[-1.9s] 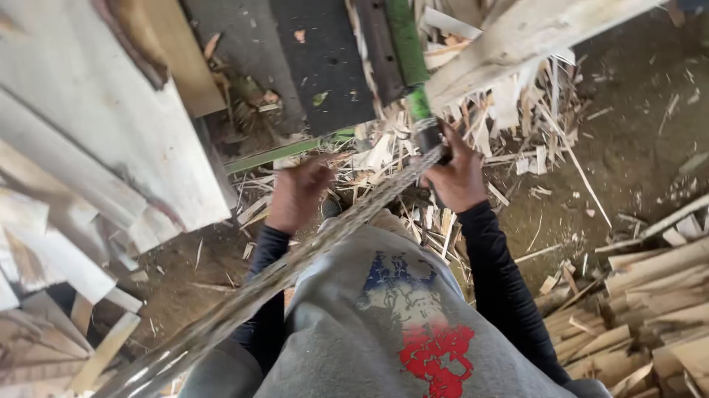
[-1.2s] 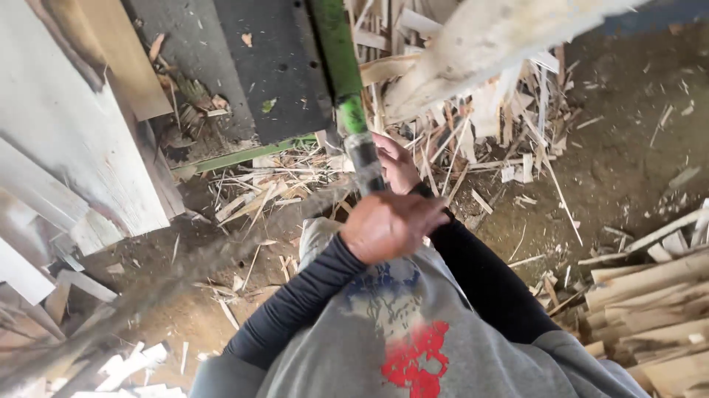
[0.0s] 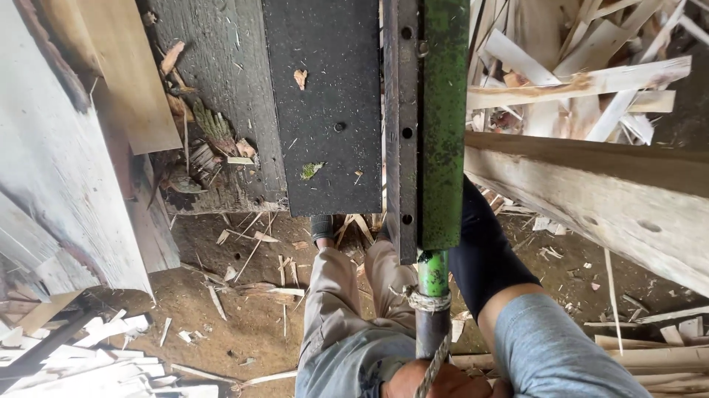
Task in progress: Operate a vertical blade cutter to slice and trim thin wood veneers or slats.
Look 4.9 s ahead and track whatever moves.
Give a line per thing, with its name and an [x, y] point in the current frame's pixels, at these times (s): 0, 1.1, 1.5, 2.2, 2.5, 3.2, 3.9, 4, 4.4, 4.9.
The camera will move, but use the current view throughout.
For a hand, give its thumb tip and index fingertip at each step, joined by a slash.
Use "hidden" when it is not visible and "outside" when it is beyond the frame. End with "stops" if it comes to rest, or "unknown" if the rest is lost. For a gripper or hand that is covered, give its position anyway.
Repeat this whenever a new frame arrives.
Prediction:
green cutter blade arm with handle: [434, 138] [368, 144] [358, 171] [331, 287] [332, 246] [357, 194] [355, 214] [352, 233] [361, 159] [367, 212]
long pale veneer strip: hidden outside [127, 62] [298, 90] [320, 65] [342, 70] [341, 95] [342, 99] [332, 83] [300, 123]
left hand: [471, 384]/[478, 372] outside [226, 312]/[280, 192] [321, 246]/[304, 200] [336, 219]/[320, 175] [341, 171]/[330, 132] [341, 174]/[326, 130] [340, 169]/[325, 124] [332, 170]/[321, 130] [305, 240]/[310, 215]
right hand: [421, 136]/[405, 132] [523, 123]/[556, 87] [274, 335]/[302, 284] outside/[407, 380] outside/[417, 358] [388, 350]/[418, 297] [396, 344]/[437, 281] [401, 336]/[438, 298] [382, 286]/[412, 256] [411, 321]/[433, 278]

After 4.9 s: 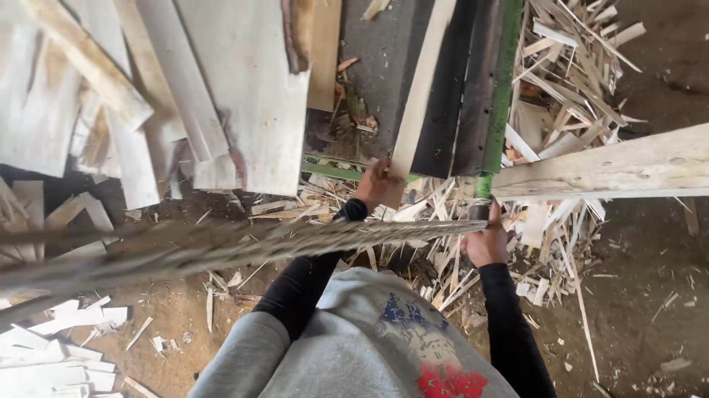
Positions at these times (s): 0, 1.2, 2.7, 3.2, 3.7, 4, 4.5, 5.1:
green cutter blade arm with handle: [493, 94] hidden [338, 9] [338, 9] [338, 9] hidden hidden hidden
long pale veneer strip: [421, 94] [70, 264] hidden hidden hidden hidden hidden hidden
bunch of yellowish veneer slats: [150, 72] [150, 72] [150, 72] [192, 44] [194, 25] [194, 20] [174, 6] [155, 28]
left hand: [394, 173]/[395, 164] [151, 284]/[141, 274] [156, 130]/[115, 118] [152, 76]/[120, 88] [167, 77]/[139, 69] [163, 66]/[154, 76] [149, 67]/[143, 72] [138, 54]/[150, 79]
right hand: [467, 225]/[488, 193] [203, 270]/[200, 249] [237, 152]/[242, 126] [210, 109]/[212, 66] [205, 61]/[201, 49] [205, 69]/[210, 60] [160, 35]/[164, 19] [151, 76]/[153, 63]

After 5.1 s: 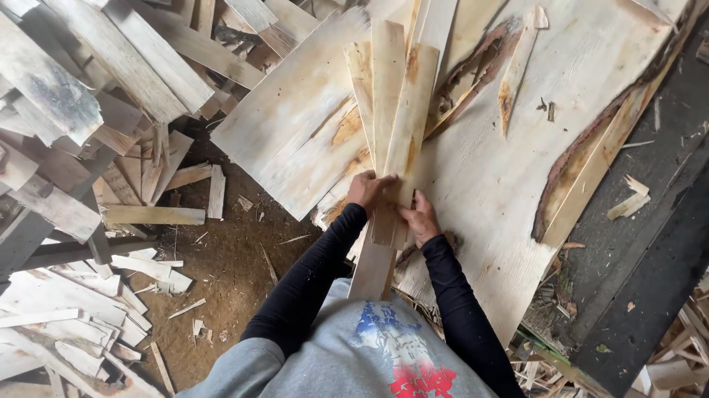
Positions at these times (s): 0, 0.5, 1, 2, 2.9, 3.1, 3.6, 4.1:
bunch of yellowish veneer slats: [397, 133] [224, 149] outside outside outside outside outside outside
left hand: [393, 175]/[380, 188] [330, 204]/[331, 193] outside outside outside outside outside outside
right hand: [393, 202]/[398, 187] [332, 236]/[340, 202] [35, 237]/[20, 199] outside outside outside outside outside

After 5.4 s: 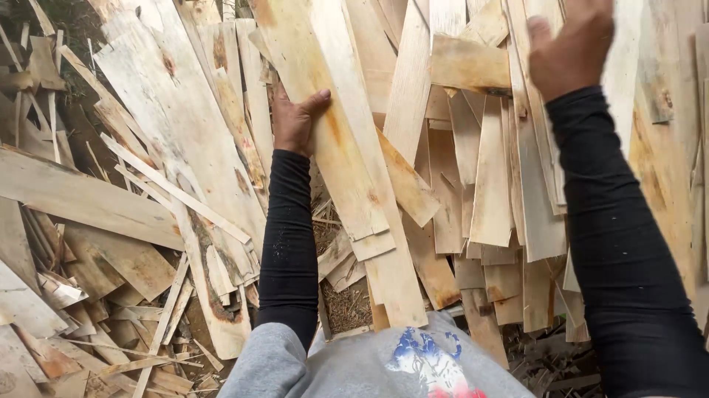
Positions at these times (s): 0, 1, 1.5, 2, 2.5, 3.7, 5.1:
bunch of yellowish veneer slats: [338, 138] [343, 106] [341, 93] [340, 115] [344, 125] [366, 165] [308, 105]
plain beige veneer slat: [408, 88] [408, 88] [408, 88] [408, 88] [408, 88] [408, 88] [402, 210]
tan veneer slat with dark edge mark: [471, 64] [471, 64] [471, 64] [471, 64] [436, 78] [481, 96] [481, 96]
wide whitish veneer slat: [623, 77] [615, 29] stops
left hand: [328, 92]/[299, 62] [333, 71]/[312, 50] [338, 67]/[319, 45] [337, 90]/[314, 68] [338, 99]/[320, 85] [367, 130]/[347, 114] [338, 139]/[294, 113]
right hand: [540, 15]/outside [416, 29]/[415, 2] [429, 40]/[440, 21] [449, 27]/outside [449, 120]/[452, 67] [416, 224]/[433, 194] [432, 257]/[433, 249]

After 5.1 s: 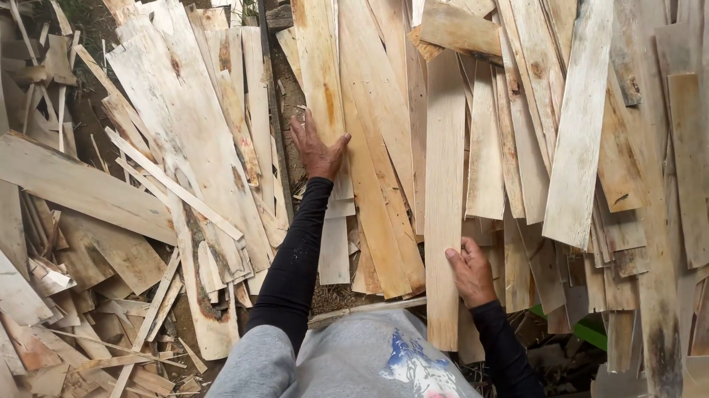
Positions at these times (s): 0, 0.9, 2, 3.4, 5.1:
bunch of yellowish veneer slats: [323, 99] [296, 157] stops
plain beige veneer slat: [444, 199] [460, 279] [333, 163] stops
tan veneer slat with dark edge mark: [460, 30] [460, 30] [460, 30] [28, 91] [310, 150]
left hand: [349, 136]/[304, 108] [457, 171]/[454, 168] outside/[298, 9] outside outside
right hand: [451, 249]/[450, 241] [465, 358]/[460, 351] [331, 161]/[337, 138] [260, 214]/[275, 198] [348, 77]/[357, 56]

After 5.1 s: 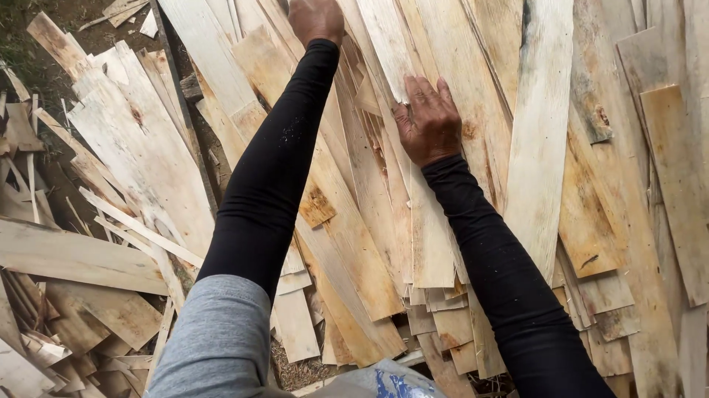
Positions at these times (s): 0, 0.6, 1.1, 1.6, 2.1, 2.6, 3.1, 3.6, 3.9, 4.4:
bunch of yellowish veneer slats: [290, 265] [290, 265] [290, 265] [335, 148] [316, 134] [300, 128] [231, 112] [231, 112] [231, 112] hidden
tan veneer slat with dark edge mark: [338, 210] [338, 210] [338, 210] [338, 210] [371, 148] [350, 164] [319, 141] [319, 141] [319, 141] hidden
wide whitish veneer slat: [541, 144] [541, 144] [541, 144] [541, 144] [541, 144] [541, 144] [541, 144] outside outside hidden
right hand: [398, 99]/[411, 72] [406, 115]/[425, 79] [452, 127]/[480, 89] [392, 219]/[417, 182] [386, 248]/[414, 216] [374, 302]/[395, 267] [513, 274]/[570, 249] outside outside outside

